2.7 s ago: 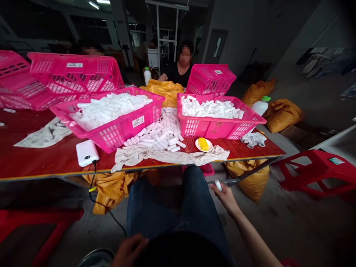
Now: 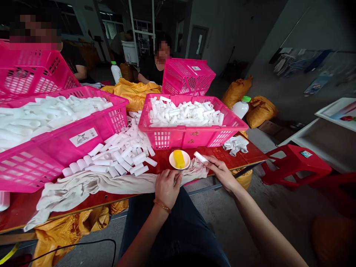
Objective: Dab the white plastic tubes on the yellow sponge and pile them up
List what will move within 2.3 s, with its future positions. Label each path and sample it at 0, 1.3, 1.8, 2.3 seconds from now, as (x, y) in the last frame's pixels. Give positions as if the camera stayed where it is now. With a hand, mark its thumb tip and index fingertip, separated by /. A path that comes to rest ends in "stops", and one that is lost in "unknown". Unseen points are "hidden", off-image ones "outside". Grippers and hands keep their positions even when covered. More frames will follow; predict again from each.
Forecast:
white plastic tube: (200, 157) (204, 149) (201, 151) (201, 151)
white knit work glove: (236, 144) (236, 144) (234, 143) (276, 146)
left hand: (180, 175)/(178, 176) (164, 190)/(180, 185) unknown
right hand: (205, 163)/(199, 157) (206, 154)/(203, 148) (242, 128)/(243, 129) (314, 116)/(307, 122)

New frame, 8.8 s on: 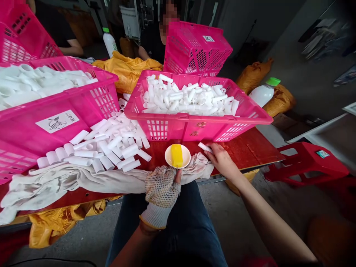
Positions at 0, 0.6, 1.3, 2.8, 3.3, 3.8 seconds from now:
white plastic tube: (205, 148) (186, 157) (183, 160) (184, 161) (191, 158) (184, 169)
right hand: (205, 151)/(203, 147) (191, 161)/(185, 152) (189, 165)/(183, 158) (189, 165)/(182, 158) (197, 165)/(192, 168) (192, 178)/(183, 172)

